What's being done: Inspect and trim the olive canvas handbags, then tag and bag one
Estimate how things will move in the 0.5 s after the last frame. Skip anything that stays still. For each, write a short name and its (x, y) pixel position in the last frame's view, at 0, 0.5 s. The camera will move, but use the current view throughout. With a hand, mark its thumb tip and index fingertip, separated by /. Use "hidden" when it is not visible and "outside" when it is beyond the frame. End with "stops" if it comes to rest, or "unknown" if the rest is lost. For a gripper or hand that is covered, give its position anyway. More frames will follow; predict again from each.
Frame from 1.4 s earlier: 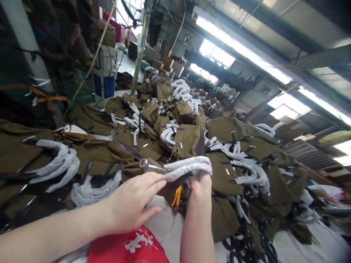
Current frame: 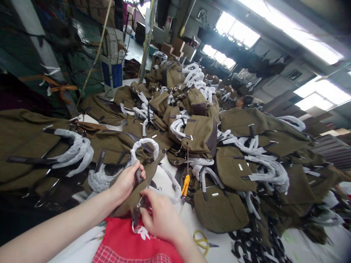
olive canvas handbag: (140, 183) (141, 191)
left hand: (143, 161)/(142, 170) (147, 167)/(147, 178)
right hand: (145, 210)/(140, 196) (167, 175)/(164, 177)

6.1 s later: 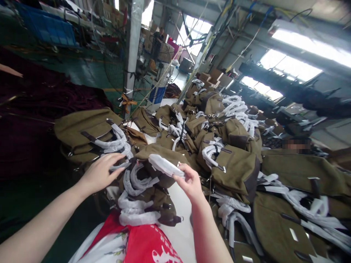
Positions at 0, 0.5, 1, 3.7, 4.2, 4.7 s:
orange air blow gun: (208, 229) (208, 229) (208, 229) hidden hidden (204, 211)
olive canvas handbag: (161, 162) (179, 205) (185, 213) (155, 154) (117, 139) (95, 118)
left hand: (123, 167)/(124, 156) (187, 191)/(175, 193) (181, 178)/(175, 194) (135, 132)/(132, 121) (108, 122)/(110, 121) (100, 138)/(104, 129)
right hand: (174, 176)/(176, 175) (225, 196)/(228, 190) (172, 218)/(169, 211) unknown

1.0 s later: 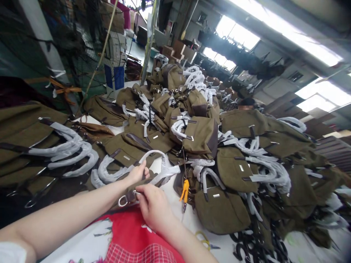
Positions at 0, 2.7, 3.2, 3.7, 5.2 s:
orange air blow gun: (185, 191) hidden hidden (179, 177) hidden
olive canvas handbag: (140, 188) (65, 139) outside outside outside
olive canvas handbag: (122, 155) (122, 155) (122, 155) (122, 155) (153, 152)
left hand: (147, 158)/(145, 175) (70, 123)/(58, 109) (11, 118)/(16, 116) (20, 144)/(23, 131) (144, 166)/(140, 157)

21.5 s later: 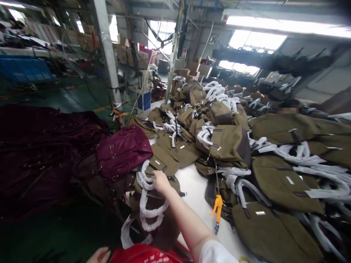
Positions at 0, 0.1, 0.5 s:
olive canvas handbag: (160, 165) (160, 166) (181, 159)
right hand: (154, 181)/(150, 175) (155, 182)/(151, 177) (188, 144)/(186, 145)

